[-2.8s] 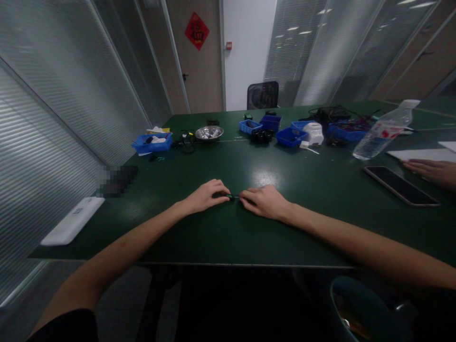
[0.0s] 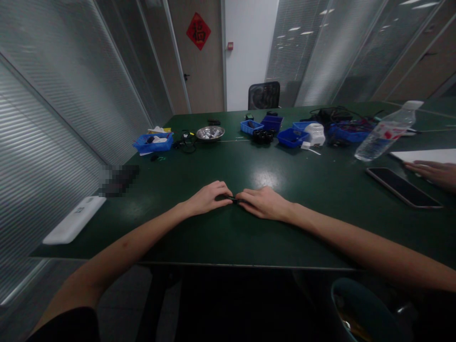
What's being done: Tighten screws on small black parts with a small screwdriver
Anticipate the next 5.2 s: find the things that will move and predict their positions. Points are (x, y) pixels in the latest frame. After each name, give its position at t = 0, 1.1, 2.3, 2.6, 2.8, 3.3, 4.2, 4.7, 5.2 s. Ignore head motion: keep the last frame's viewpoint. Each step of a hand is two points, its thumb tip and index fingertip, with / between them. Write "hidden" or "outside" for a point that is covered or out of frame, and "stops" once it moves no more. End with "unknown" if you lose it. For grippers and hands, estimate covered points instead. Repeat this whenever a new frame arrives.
small screwdriver: (240, 200) (243, 198) (249, 200) (249, 201) (249, 201) (248, 202) (247, 202) (240, 202) (245, 194)
right hand: (242, 206)/(237, 201) (244, 202)/(239, 194) (247, 202)/(243, 197) (248, 203)/(243, 200) (247, 204)/(243, 200) (246, 205)/(242, 201) (245, 205)/(240, 201) (242, 206)/(236, 201) (245, 197)/(242, 193)

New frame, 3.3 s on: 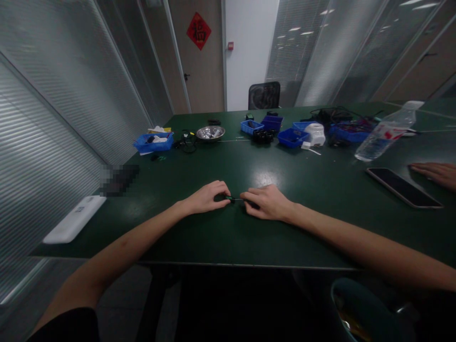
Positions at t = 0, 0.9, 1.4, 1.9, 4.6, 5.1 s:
small black plastic part: (225, 199) (226, 199) (226, 200) (229, 198) (156, 166) (157, 166)
left hand: (230, 202)/(230, 199) (230, 203)/(231, 200) (232, 205)/(233, 201) (231, 205)/(232, 191) (152, 168)/(151, 168) (151, 162)/(153, 161)

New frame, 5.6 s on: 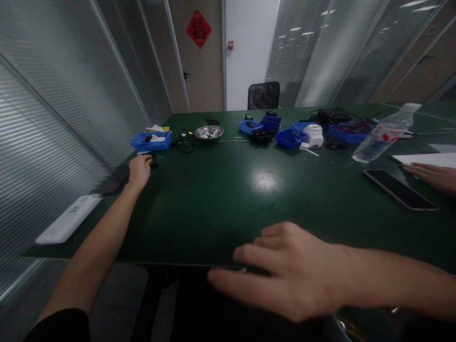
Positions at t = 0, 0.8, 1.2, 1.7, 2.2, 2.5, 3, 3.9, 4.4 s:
small screwdriver: hidden (267, 176) (267, 175) (267, 176) (267, 175) (267, 175) (260, 185) (246, 203) (246, 204)
small black plastic part: (154, 165) (153, 168) (153, 167) (153, 166) (153, 166) (153, 166) (179, 168) (223, 202) (224, 204)
left hand: (150, 161)/(153, 157) (155, 163)/(155, 162) (153, 164)/(153, 162) (153, 165)/(153, 163) (153, 165)/(153, 163) (153, 165)/(153, 163) (185, 168)/(186, 166) (228, 206)/(231, 203) (230, 209)/(232, 204)

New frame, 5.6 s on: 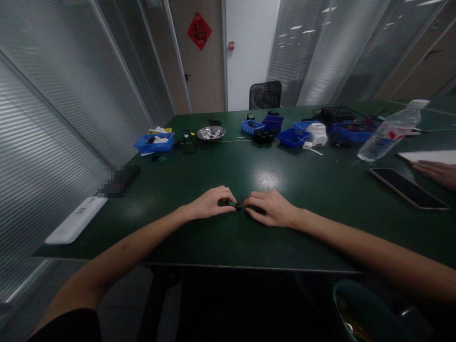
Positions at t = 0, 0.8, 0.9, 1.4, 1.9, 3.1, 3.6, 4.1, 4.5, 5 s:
small screwdriver: (250, 207) (259, 192) (260, 192) (258, 194) (258, 195) stops
small black plastic part: (229, 204) (226, 211) (226, 216) (217, 228) (217, 199) (157, 168) stops
left hand: (235, 211)/(237, 206) (230, 218)/(233, 214) (228, 226)/(233, 222) (216, 242)/(224, 235) (218, 205)/(221, 202) (151, 171)/(154, 168) (151, 169)/(153, 167) (149, 165)/(153, 162) (153, 161)/(155, 159) (157, 163)/(156, 160)
right hand: (249, 211)/(244, 208) (255, 194)/(252, 192) (255, 193)/(253, 191) (254, 195)/(252, 194) (254, 196)/(251, 195) (254, 199)/(250, 197) stops

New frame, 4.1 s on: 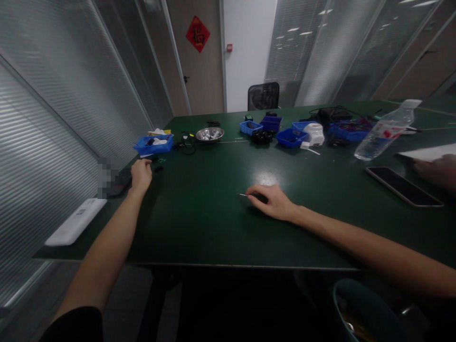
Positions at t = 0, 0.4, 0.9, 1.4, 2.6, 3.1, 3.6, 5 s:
left hand: (149, 166)/(152, 163) (152, 162)/(154, 160) (156, 164)/(156, 161) (160, 165)/(159, 164) (156, 164)/(156, 163) (159, 167)/(158, 166) stops

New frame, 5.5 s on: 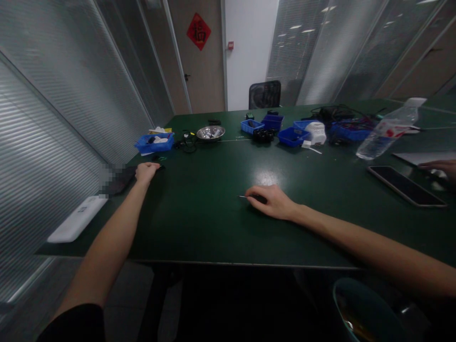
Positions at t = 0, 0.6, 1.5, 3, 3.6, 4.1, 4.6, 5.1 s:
small screwdriver: (254, 198) (254, 198) (252, 197) (248, 201) (247, 203) (250, 201) (253, 202) (253, 204)
small black plastic part: (160, 168) (162, 168) (170, 167) (225, 197) (227, 200) stops
left hand: (159, 167)/(158, 166) (163, 168)/(160, 168) (177, 167)/(176, 167) (230, 203)/(233, 199) (234, 208)/(237, 203) (233, 207)/(237, 194) (233, 207)/(232, 203) (233, 207)/(233, 203)

